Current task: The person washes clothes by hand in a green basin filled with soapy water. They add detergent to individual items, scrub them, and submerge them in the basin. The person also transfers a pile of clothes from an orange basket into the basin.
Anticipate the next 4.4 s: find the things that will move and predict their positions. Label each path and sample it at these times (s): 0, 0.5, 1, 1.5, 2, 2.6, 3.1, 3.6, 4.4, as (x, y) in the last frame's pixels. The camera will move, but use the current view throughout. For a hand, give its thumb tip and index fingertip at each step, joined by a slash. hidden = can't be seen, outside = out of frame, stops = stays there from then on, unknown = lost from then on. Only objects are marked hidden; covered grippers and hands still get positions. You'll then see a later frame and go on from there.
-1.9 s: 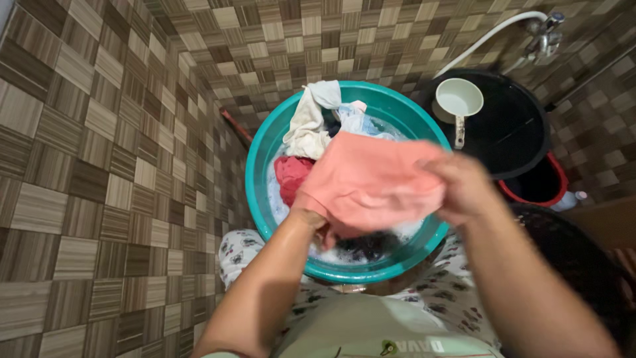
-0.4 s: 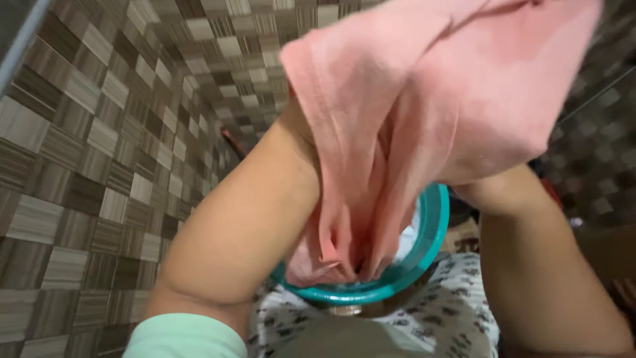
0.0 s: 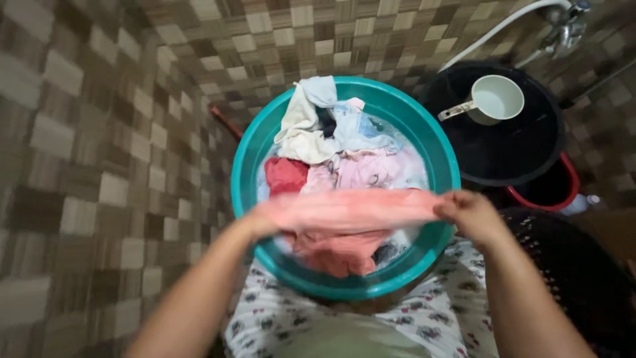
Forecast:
coral printed T-shirt: (348, 224) (343, 226) (352, 214) (357, 204) (312, 233) (338, 212) (344, 179) (327, 179) (325, 194)
white bleach bottle: hidden (400, 201) (401, 192) (351, 217) (357, 225) (394, 228) (374, 238) (506, 126) (412, 253)
left hand: (334, 178)/(324, 169) (366, 207)/(356, 204) (351, 199)/(340, 198) (340, 208)/(330, 208) (345, 223)/(333, 222) (356, 213)/(374, 211) (315, 123)/(363, 124) (225, 128)/(270, 123) (327, 160)/(349, 157)
right hand: (433, 211)/(435, 204) (389, 214)/(405, 207) (382, 201)/(391, 199) (350, 238)/(353, 212) (362, 247)/(365, 233) (385, 243)/(380, 225) (370, 252)/(362, 226) (480, 152)/(479, 125) (403, 278)/(391, 239)

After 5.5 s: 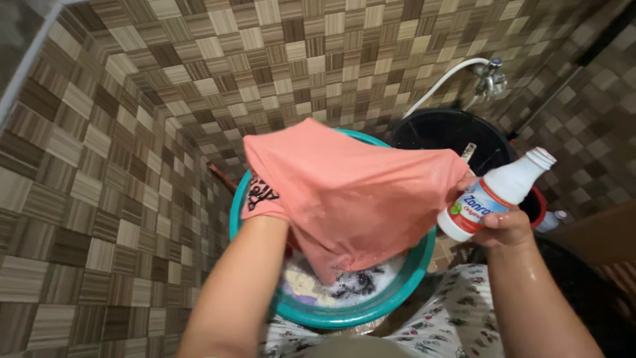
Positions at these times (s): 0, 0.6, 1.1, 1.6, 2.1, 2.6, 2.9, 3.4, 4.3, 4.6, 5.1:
coral printed T-shirt: (348, 199) (337, 211) (312, 232) (312, 211) (336, 233) (332, 235) (331, 222) (345, 214) (313, 178) (346, 217) (327, 215)
white bleach bottle: (494, 195) (487, 158) (403, 190) (404, 252) (392, 267) (392, 268) (393, 267) (385, 267) (390, 266) (386, 264) (397, 269)
left hand: (323, 146)/(315, 132) (272, 198)/(281, 188) (277, 256)/(290, 253) (257, 187)/(274, 176) (309, 231)/(324, 229) (293, 244)/(309, 244) (279, 210)/(306, 203) (298, 203)/(319, 199) (279, 145)/(298, 125) (357, 213)/(376, 193) (330, 178)/(330, 152)
right hand: (487, 221)/(462, 187) (479, 182)/(463, 155) (406, 210)/(394, 195) (390, 268)/(395, 250) (384, 278)/(392, 256) (385, 278)/(392, 258) (387, 278)/(392, 257) (381, 279)/(384, 257) (387, 279)/(390, 256) (383, 278)/(385, 254) (393, 286)/(381, 256)

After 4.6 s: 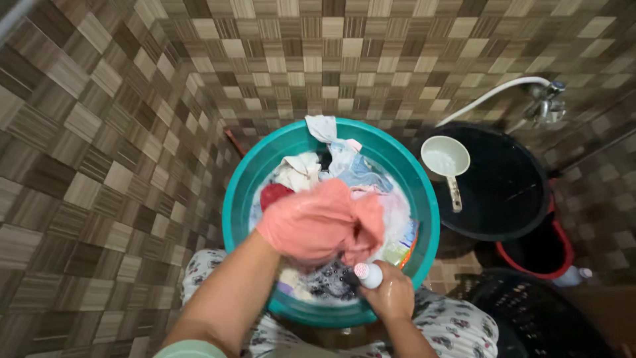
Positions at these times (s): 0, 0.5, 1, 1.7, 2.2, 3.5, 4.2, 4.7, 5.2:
coral printed T-shirt: (326, 221) (309, 212) (308, 200) (384, 190) (345, 267) (355, 266) (318, 269) (322, 270) (339, 270)
white bleach bottle: (370, 275) (378, 286) (376, 244) (492, 158) (374, 265) (356, 307) hidden hidden hidden
left hand: (337, 220)/(368, 204) (322, 174)/(333, 145) (336, 166)/(350, 133) (294, 259)/(308, 242) (328, 249)/(332, 219) (344, 265)/(347, 243) (315, 292)/(319, 274) (315, 283)/(317, 268) (344, 289)/(348, 277)
right hand: (362, 288)/(372, 266) (367, 302)/(366, 267) (367, 268)/(361, 232) (398, 125)/(398, 89) (360, 290)/(357, 267) (347, 315)/(347, 295) (353, 319)/(348, 308) (340, 309)/(341, 287) (355, 298)/(345, 261)

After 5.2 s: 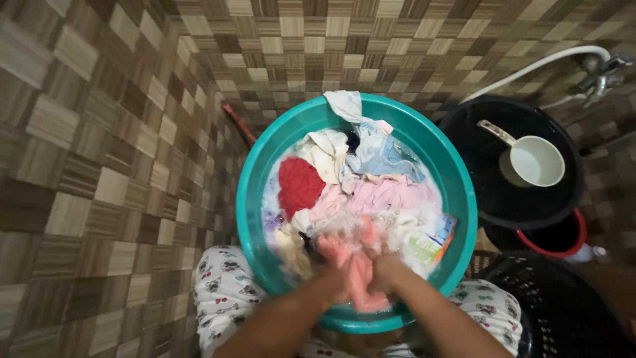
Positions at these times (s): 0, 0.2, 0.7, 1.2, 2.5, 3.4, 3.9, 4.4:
coral printed T-shirt: (356, 264) (365, 255) (369, 246) (377, 243) (396, 269) stops
small pale pink garment: (329, 203) (329, 203) (329, 203) (329, 203) (355, 265) (353, 261) (350, 264) (377, 259)
left hand: (361, 282)/(365, 269) (373, 279)/(376, 268) (369, 274)/(370, 267) (365, 279)/(369, 272) (339, 265)/(338, 261) (357, 241)/(362, 243) (331, 210)/(373, 242) (369, 229)/(393, 230)
right hand: (375, 293)/(361, 253) (388, 288)/(380, 262) (400, 275)/(400, 273) (407, 276)/(401, 244) (428, 280)/(431, 260) (425, 272)/(427, 258) stops

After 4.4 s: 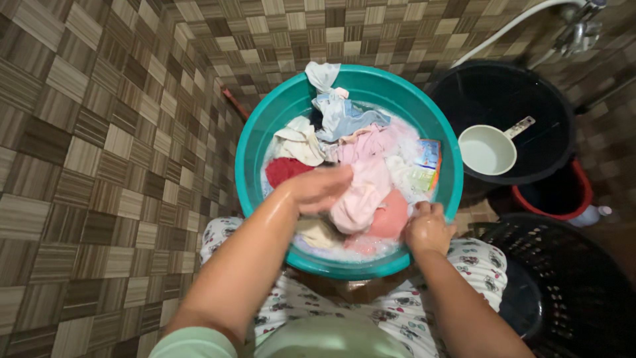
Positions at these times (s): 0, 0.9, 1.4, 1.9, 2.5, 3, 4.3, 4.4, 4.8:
white bleach bottle: hidden (379, 205) (359, 191) (409, 164) (418, 150) (427, 152) (433, 159) stops
small pale pink garment: (360, 199) (349, 190) (343, 199) (340, 192) (347, 200) (351, 203) (349, 202) (349, 202) (346, 196)
left hand: (349, 169)/(375, 175) (336, 175)/(364, 179) (344, 182)/(362, 178) (341, 173)/(365, 179) (343, 167)/(382, 185) (346, 166)/(384, 182) (351, 169)/(387, 187) (351, 169)/(383, 184) (339, 164)/(378, 181)
right hand: (414, 219)/(417, 206) (386, 203)/(398, 184) (346, 217)/(365, 174) (415, 178)/(400, 140) (419, 154)/(396, 134) (423, 153)/(400, 138) (427, 161)/(406, 145) (427, 157)/(408, 149) (428, 163)/(410, 153)

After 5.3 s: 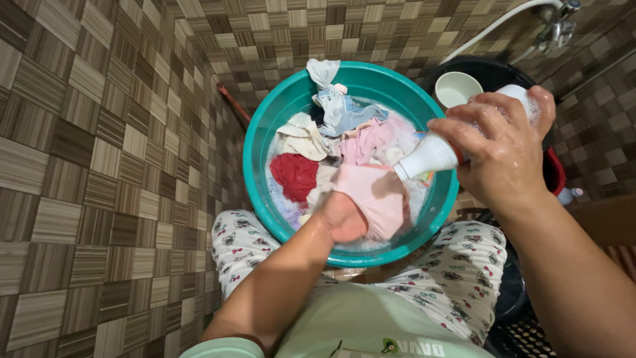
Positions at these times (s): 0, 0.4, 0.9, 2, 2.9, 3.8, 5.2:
white bleach bottle: (457, 139) (453, 140) (454, 151) (422, 197) (415, 209) (421, 204) (412, 204)
small pale pink garment: (375, 196) (382, 203) (359, 182) (381, 177) (363, 198) (363, 197) hidden
red garment: (294, 175) (294, 175) (294, 175) (294, 175) (294, 175) (298, 127) (370, 175)
left hand: (375, 169)/(398, 178) (383, 172)/(407, 186) (347, 152)/(387, 164) (384, 186)/(375, 177) (389, 228)/(388, 222) (271, 95)/(276, 87) (336, 127)/(329, 131)
right hand: (453, 141)/(434, 129) (453, 147)/(430, 131) (446, 153)/(429, 143) (406, 206)/(428, 185) (403, 216)/(418, 195) (409, 204)/(424, 191) (400, 151)/(398, 153)

